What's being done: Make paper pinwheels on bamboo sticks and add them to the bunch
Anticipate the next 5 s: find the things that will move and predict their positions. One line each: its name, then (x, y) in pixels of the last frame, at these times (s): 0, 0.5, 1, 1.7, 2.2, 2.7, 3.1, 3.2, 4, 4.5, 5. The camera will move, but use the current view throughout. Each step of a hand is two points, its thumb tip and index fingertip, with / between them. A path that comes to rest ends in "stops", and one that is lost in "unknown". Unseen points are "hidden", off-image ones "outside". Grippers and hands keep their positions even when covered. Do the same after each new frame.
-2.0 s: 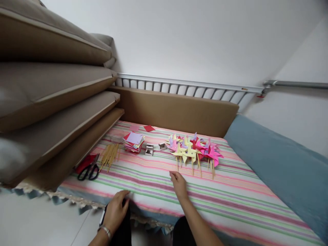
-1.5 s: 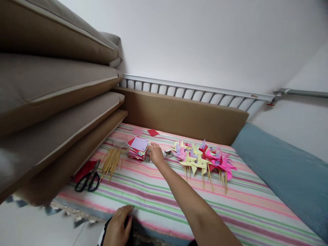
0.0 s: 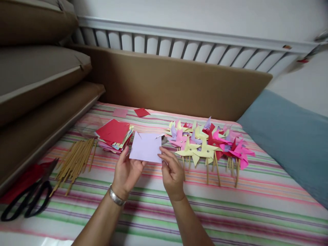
lavender pinwheel paper: (146, 147) (146, 150) (148, 155) (143, 150) (143, 150) (144, 152) (141, 150) (143, 149) (149, 156) (143, 154) (142, 154)
left hand: (130, 145)/(139, 138) (130, 149)/(140, 140) (139, 151)/(146, 147) (141, 153)/(143, 146) (143, 153)/(144, 147) (144, 153)/(143, 147) (140, 152)/(139, 145) (142, 151)/(143, 145) (142, 151)/(146, 150) (136, 152)/(138, 148) (136, 151)/(137, 148)
right hand: (164, 162)/(158, 156) (163, 164)/(157, 157) (166, 162)/(160, 164) (148, 167)/(141, 164) (147, 169)/(142, 169) (152, 164)/(150, 162) (150, 162)/(151, 158) (150, 162)/(150, 161) (157, 163)/(150, 160) (154, 166)/(148, 165) (150, 168)/(146, 168)

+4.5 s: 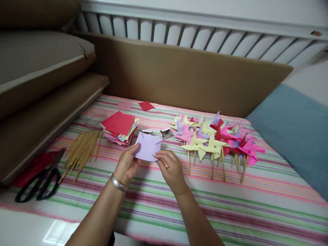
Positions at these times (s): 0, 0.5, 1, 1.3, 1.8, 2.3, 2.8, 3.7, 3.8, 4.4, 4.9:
lavender pinwheel paper: (148, 147) (148, 146) (153, 151) (155, 153) (157, 155) (161, 154) (162, 153) (161, 156) (161, 156) (150, 149) (146, 148)
left hand: (141, 144)/(143, 140) (141, 143)/(143, 141) (152, 148)/(154, 150) (156, 152)/(157, 150) (159, 159)/(158, 150) (157, 157)/(158, 147) (162, 158)/(162, 154) (162, 156)/(159, 154) (162, 157)/(159, 154) (151, 149)/(149, 148) (147, 147)/(146, 144)
right hand: (159, 158)/(154, 157) (156, 160)/(152, 160) (157, 158)/(157, 159) (158, 156)/(158, 158) (159, 160)/(163, 139) (163, 156)/(166, 140) (164, 155)/(165, 142) (163, 155)/(165, 143) (163, 155)/(164, 144) (164, 152)/(167, 141) (158, 159)/(151, 158)

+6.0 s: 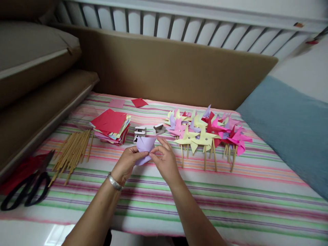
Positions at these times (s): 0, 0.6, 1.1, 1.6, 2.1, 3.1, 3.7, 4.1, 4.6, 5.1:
lavender pinwheel paper: (146, 148) (147, 149) (147, 150) (147, 151) (152, 158) (158, 156) (158, 152) (157, 152) stops
left hand: (151, 153)/(150, 151) (151, 154)/(150, 152) (151, 155)/(150, 152) (151, 154)/(150, 153) (154, 162)/(153, 161) (155, 156)/(150, 145) (154, 152)/(155, 151) (155, 153)/(155, 150) (153, 153)/(153, 155) (155, 153)/(154, 151)
right hand: (151, 153)/(151, 154) (152, 154)/(153, 151) (152, 152)/(151, 151) (152, 153)/(151, 154) (155, 158)/(154, 139) (158, 156)/(157, 140) (159, 149)/(162, 138) (158, 149)/(160, 139) stops

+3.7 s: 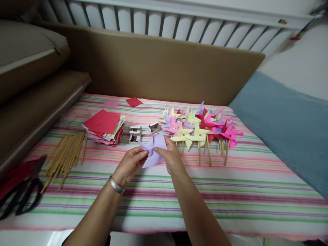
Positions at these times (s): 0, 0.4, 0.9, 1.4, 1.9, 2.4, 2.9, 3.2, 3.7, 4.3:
lavender pinwheel paper: (153, 150) (151, 151) (151, 151) (150, 151) (149, 152) (149, 152) (146, 151) stops
left hand: (148, 151)/(150, 150) (149, 151)/(150, 149) (148, 152)/(148, 154) (150, 152)/(149, 150) (148, 153)/(148, 151) (149, 152)/(148, 150) (147, 150)/(145, 147) (147, 149)/(144, 147) (148, 150)/(146, 146) (145, 148)/(141, 145)
right hand: (154, 147)/(156, 137) (152, 148)/(155, 138) (153, 149)/(154, 138) (150, 149)/(152, 137) (151, 149)/(152, 139) (150, 150)/(151, 139) (152, 144)/(157, 133) (149, 147)/(148, 146) (148, 149)/(148, 149) (152, 145)/(154, 139)

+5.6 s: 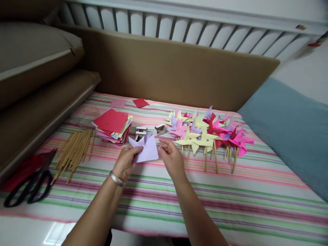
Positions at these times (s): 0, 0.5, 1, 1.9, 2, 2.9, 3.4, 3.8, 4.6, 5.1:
lavender pinwheel paper: (145, 148) (139, 147) (148, 150) (151, 155) (153, 158) (156, 152) (146, 149) (138, 144) (140, 147) (147, 151)
left hand: (145, 147)/(144, 147) (139, 145)/(139, 144) (151, 151)/(150, 150) (152, 156)/(151, 153) (153, 160)/(153, 159) (158, 152)/(158, 149) (148, 147)/(146, 146) (138, 142)/(137, 141) (142, 145)/(141, 144) (151, 150)/(149, 148)
right hand: (158, 148)/(158, 141) (153, 154)/(148, 154) (153, 152)/(151, 154) (155, 153)/(157, 137) (156, 156)/(154, 141) (159, 150)/(161, 139) (154, 149)/(156, 139) (154, 156)/(146, 149) (153, 156)/(148, 155) (153, 152)/(151, 153)

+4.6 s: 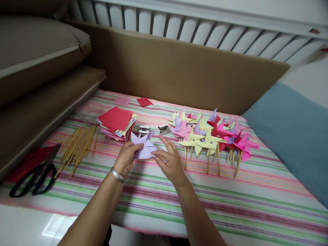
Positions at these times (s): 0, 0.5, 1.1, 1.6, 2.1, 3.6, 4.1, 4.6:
lavender pinwheel paper: (144, 146) (151, 150) (151, 151) (152, 150) (156, 151) (129, 137) (131, 139) (149, 144)
left hand: (146, 144)/(145, 142) (155, 149)/(153, 147) (157, 151)/(156, 148) (155, 150)/(153, 149) (157, 153)/(156, 149) (129, 137)/(129, 134) (134, 139)/(132, 137) (151, 145)/(147, 144)
right hand: (156, 155)/(151, 154) (156, 151)/(154, 152) (158, 152)/(156, 152) (165, 146)/(166, 141) (159, 146)/(160, 154) unknown

